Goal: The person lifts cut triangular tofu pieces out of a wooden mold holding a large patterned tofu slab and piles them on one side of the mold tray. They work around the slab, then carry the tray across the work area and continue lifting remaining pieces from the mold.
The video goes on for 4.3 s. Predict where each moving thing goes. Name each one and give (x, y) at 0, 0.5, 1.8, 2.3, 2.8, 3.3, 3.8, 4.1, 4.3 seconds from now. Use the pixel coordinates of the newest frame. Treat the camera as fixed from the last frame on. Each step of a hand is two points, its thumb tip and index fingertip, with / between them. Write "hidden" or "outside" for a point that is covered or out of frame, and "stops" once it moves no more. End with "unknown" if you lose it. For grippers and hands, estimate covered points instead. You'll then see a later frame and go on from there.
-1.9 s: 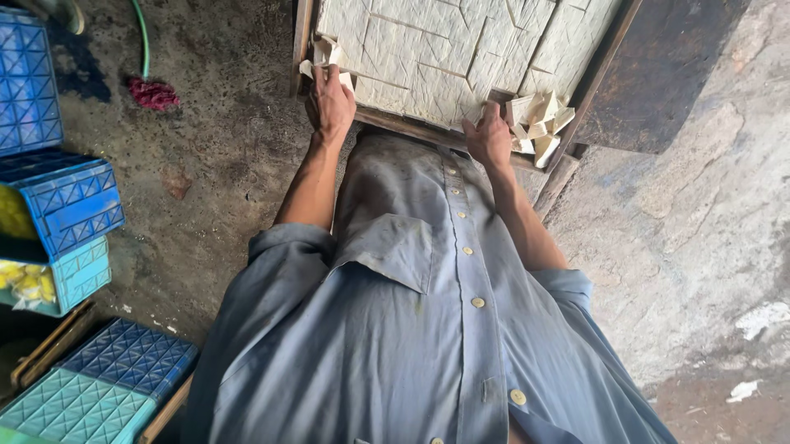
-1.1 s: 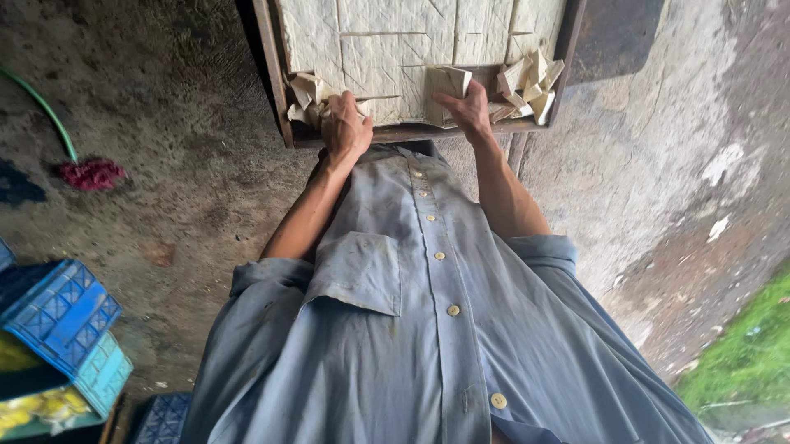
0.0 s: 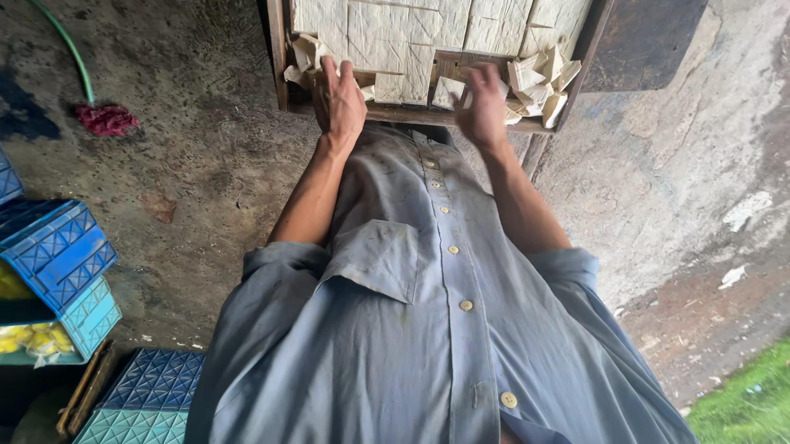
handful of cut tofu pieces: hidden hidden (416, 93) (415, 88) (392, 74) (401, 76) hidden hidden hidden
left hand: (353, 79)/(350, 62) (398, 87)/(397, 89) (336, 60)/(329, 35) (314, 52)/(315, 29) (278, 46)/(283, 26) outside outside outside outside
right hand: (455, 93)/(465, 74) (513, 87)/(518, 70) (461, 62)/(475, 53) (418, 89)/(429, 71) (384, 72)/(402, 76) (383, 72)/(414, 70) (398, 77)/(404, 78) (325, 55)/(344, 57) (316, 75)/(336, 75)

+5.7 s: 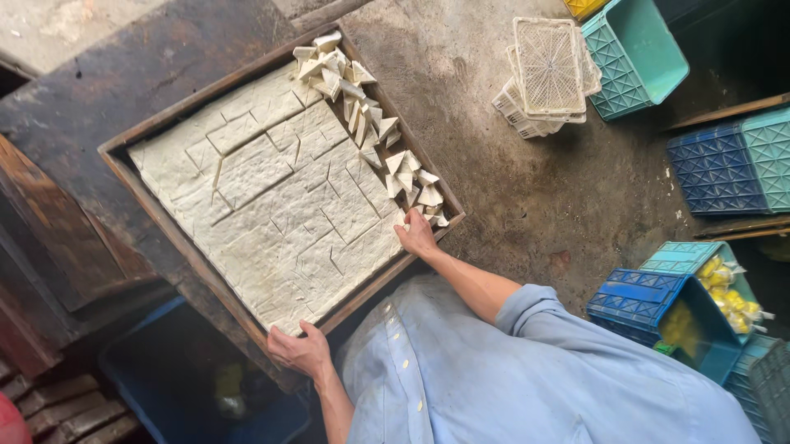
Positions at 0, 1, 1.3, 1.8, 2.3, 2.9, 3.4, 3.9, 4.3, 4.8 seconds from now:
white cut tofu piece: hidden hidden hidden (371, 199) (365, 176) (396, 168) hidden hidden hidden hidden
left hand: (303, 321)/(272, 325) (354, 247)/(331, 231) (344, 273)/(321, 260) (332, 280)/(309, 270) (322, 272)/(305, 262) (338, 263)/(322, 251) (344, 267)/(327, 248) (343, 266)/(325, 248) (367, 258)/(355, 235) (372, 267)/(360, 245)
right hand: (390, 222)/(405, 215) (395, 178)/(400, 162) (376, 193)/(378, 190) (366, 201)/(377, 172) (350, 180)/(373, 164) (381, 191)/(389, 175) (362, 224)/(372, 213) (354, 221)/(365, 208) (386, 191)/(395, 181) (345, 212)/(358, 195)

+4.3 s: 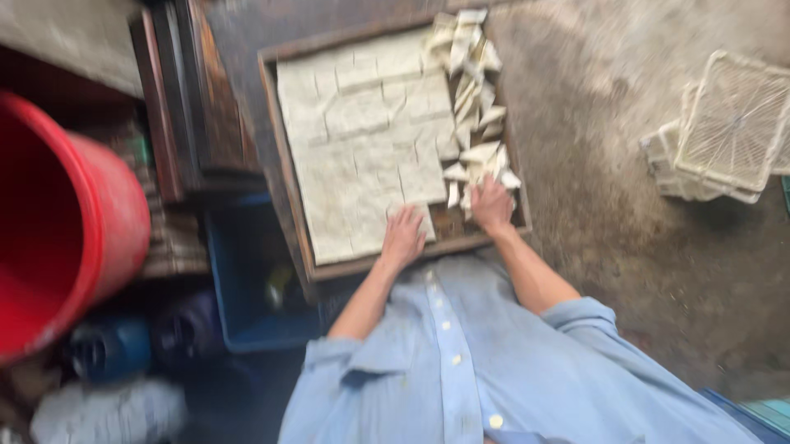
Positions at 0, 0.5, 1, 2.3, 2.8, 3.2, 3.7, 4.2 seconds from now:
white cut tofu piece: hidden hidden hidden (440, 127) (440, 127) (442, 129) (459, 119) hidden
left hand: (425, 235)/(424, 210) (426, 244)/(424, 221) (348, 232)/(340, 219) (404, 233)/(397, 219) (411, 242)/(405, 229) (380, 238)/(373, 225) (355, 229)/(349, 217) (362, 220)/(357, 207)
right hand: (469, 181)/(483, 175) (424, 185)/(443, 176) (428, 168)/(443, 164) (444, 143)/(453, 125) (477, 131)/(488, 122) (441, 132)/(456, 128) (456, 121)/(469, 115) (433, 152)/(449, 142)

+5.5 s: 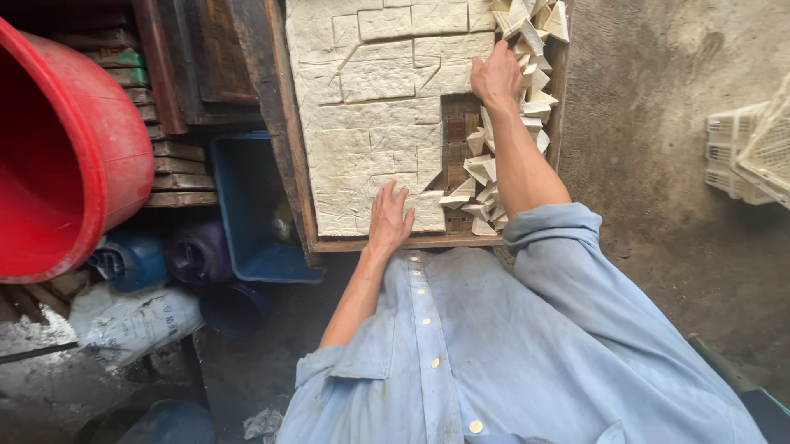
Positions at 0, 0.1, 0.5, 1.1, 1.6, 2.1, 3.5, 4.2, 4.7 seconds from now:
white cut tofu piece: (483, 47) (481, 46) (473, 45) (509, 113) hidden hidden hidden hidden hidden
white cut tofu piece: hidden hidden hidden hidden (465, 45) (519, 79) hidden hidden hidden
white cut tofu piece: hidden hidden hidden hidden hidden (491, 11) outside (541, 101) hidden
left hand: (412, 208)/(405, 187) (408, 214)/(401, 194) (388, 227)/(380, 210) (397, 203)/(394, 184) (366, 221)/(359, 206) (382, 207)/(376, 191) (377, 241)/(368, 227) (375, 198)/(372, 180) (369, 201)/(363, 186)
right hand: (471, 48)/(498, 37) (477, 38)/(492, 42) (455, 41)/(464, 30) (499, 107)/(516, 100) (460, 24)/(482, 25) (497, 78)/(517, 67) outside (523, 105)/(533, 101) (515, 116)/(526, 109)

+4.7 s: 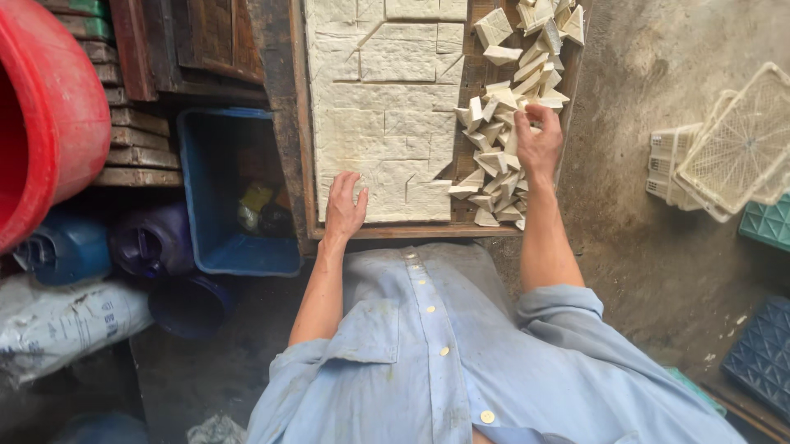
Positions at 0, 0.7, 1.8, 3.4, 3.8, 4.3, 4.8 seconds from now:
square cut tofu piece: (494, 27) (494, 27) outside hidden hidden hidden hidden
left hand: (365, 190)/(359, 175) (385, 218)/(377, 204) (345, 212)/(337, 197) (346, 206)/(341, 191) (339, 208)/(334, 193) (344, 204)/(340, 190) (367, 242)/(358, 230)
right hand: (516, 115)/(526, 110) (484, 46)/(487, 30) outside outside outside outside outside

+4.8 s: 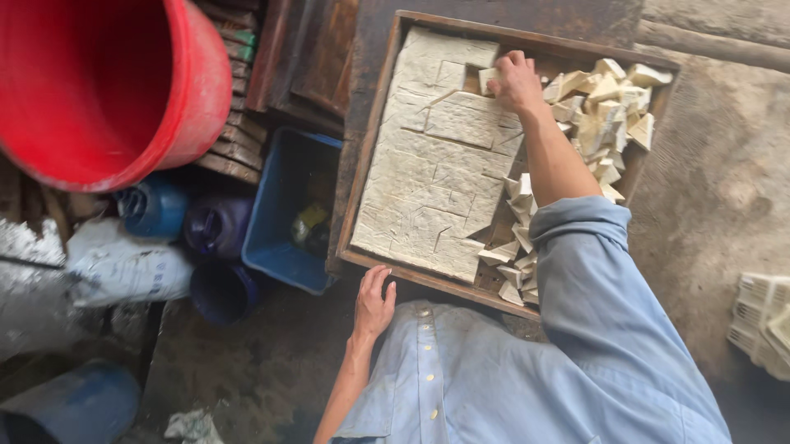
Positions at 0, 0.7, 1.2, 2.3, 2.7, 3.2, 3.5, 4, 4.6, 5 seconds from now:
white cut tofu piece: hidden hidden hidden hidden hidden (517, 179) (515, 175) (495, 166) hidden hidden
left hand: (392, 284)/(388, 270) (409, 260)/(408, 246) (373, 246)/(374, 233) (394, 272)/(393, 258) (378, 259)/(377, 246) (388, 240)/(388, 227) (393, 239)/(395, 225) (385, 255)/(385, 240) (480, 170)/(495, 154) (502, 173)/(528, 137)
right hand: (482, 82)/(492, 58) (511, 121)/(522, 96) (503, 119)/(517, 103) (488, 132)/(496, 114) (488, 146)/(499, 129) (579, 174)/(602, 150) (503, 174)/(514, 165) (487, 172)/(494, 156) (520, 204)/(510, 189) (497, 197)/(509, 181)

